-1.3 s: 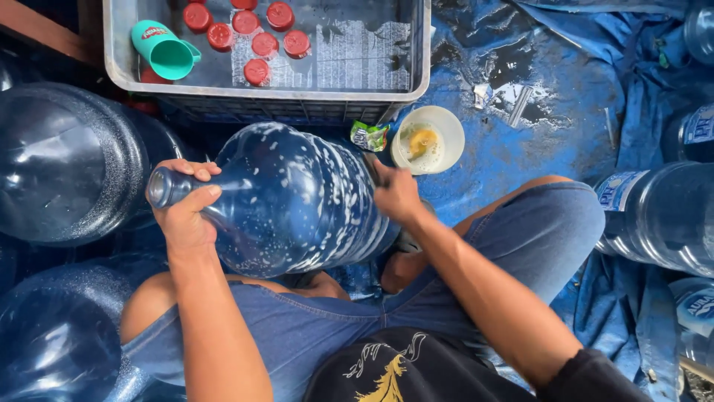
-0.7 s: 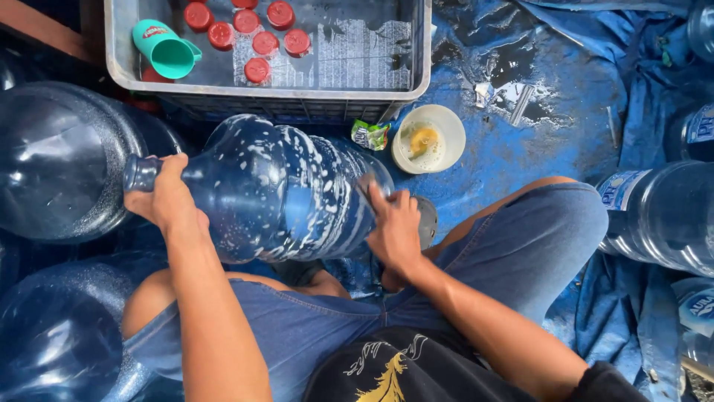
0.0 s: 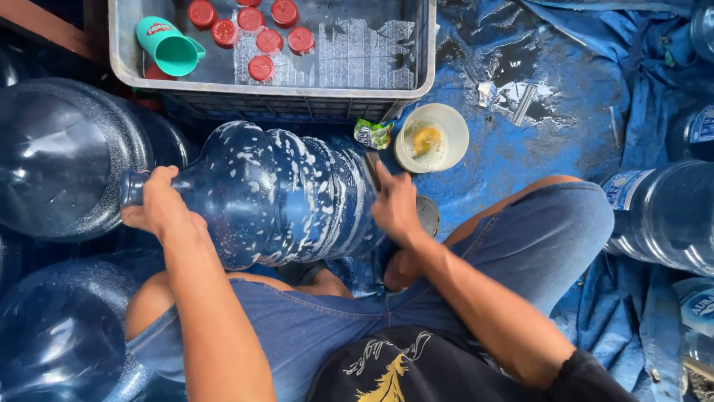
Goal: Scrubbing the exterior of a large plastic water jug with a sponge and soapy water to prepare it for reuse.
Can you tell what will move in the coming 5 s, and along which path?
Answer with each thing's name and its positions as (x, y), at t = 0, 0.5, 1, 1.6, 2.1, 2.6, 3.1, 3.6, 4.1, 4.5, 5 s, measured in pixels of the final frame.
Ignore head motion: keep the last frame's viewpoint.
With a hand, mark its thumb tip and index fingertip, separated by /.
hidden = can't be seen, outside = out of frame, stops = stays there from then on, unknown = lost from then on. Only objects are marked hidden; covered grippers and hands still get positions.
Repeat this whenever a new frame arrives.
soapy blue plastic water jug: (279, 197) (275, 191) (275, 191) (288, 182) (289, 189) (290, 188) (291, 191) (282, 195) (283, 193) (287, 197) (292, 198)
dark scrubbing sponge: (373, 170) (369, 157) (372, 152) (385, 154) (373, 146) (380, 189) (381, 197) (379, 176) (373, 163) (377, 174) (383, 168)
left hand: (165, 174)/(134, 192) (163, 175)/(137, 193) (172, 179)/(142, 204) (195, 175)/(166, 163) (204, 184)/(174, 168) (211, 183)/(183, 164) (224, 178)/(187, 166) (195, 156)/(164, 150) (196, 178)/(168, 161) (205, 185)/(180, 164) (243, 214)/(209, 190)
right hand: (381, 199)/(379, 165) (379, 184)/(375, 147) (382, 174)/(372, 149) (401, 178)/(390, 148) (388, 159)/(371, 143) (384, 214)/(386, 181) (387, 223)/(387, 188) (385, 193)/(375, 165) (388, 182)/(377, 159) (388, 195)/(377, 169) (388, 182)/(384, 161)

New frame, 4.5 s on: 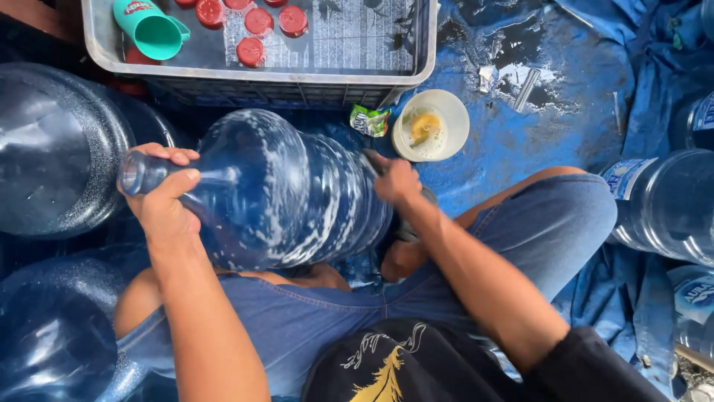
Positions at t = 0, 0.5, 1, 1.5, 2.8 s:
soapy blue plastic water jug: (279, 190) (285, 191) (270, 184) (264, 186) (278, 189)
dark scrubbing sponge: (374, 163) (380, 156) (363, 177) (370, 194) (361, 151)
left hand: (190, 179)/(162, 157) (232, 210)/(194, 185) (166, 153)/(129, 148) (157, 151)/(131, 151) (218, 201)/(176, 179)
right hand: (385, 185)/(374, 157) (386, 172)/(381, 149) (365, 205)/(365, 171) (364, 217)/(377, 188) (369, 173)/(362, 142)

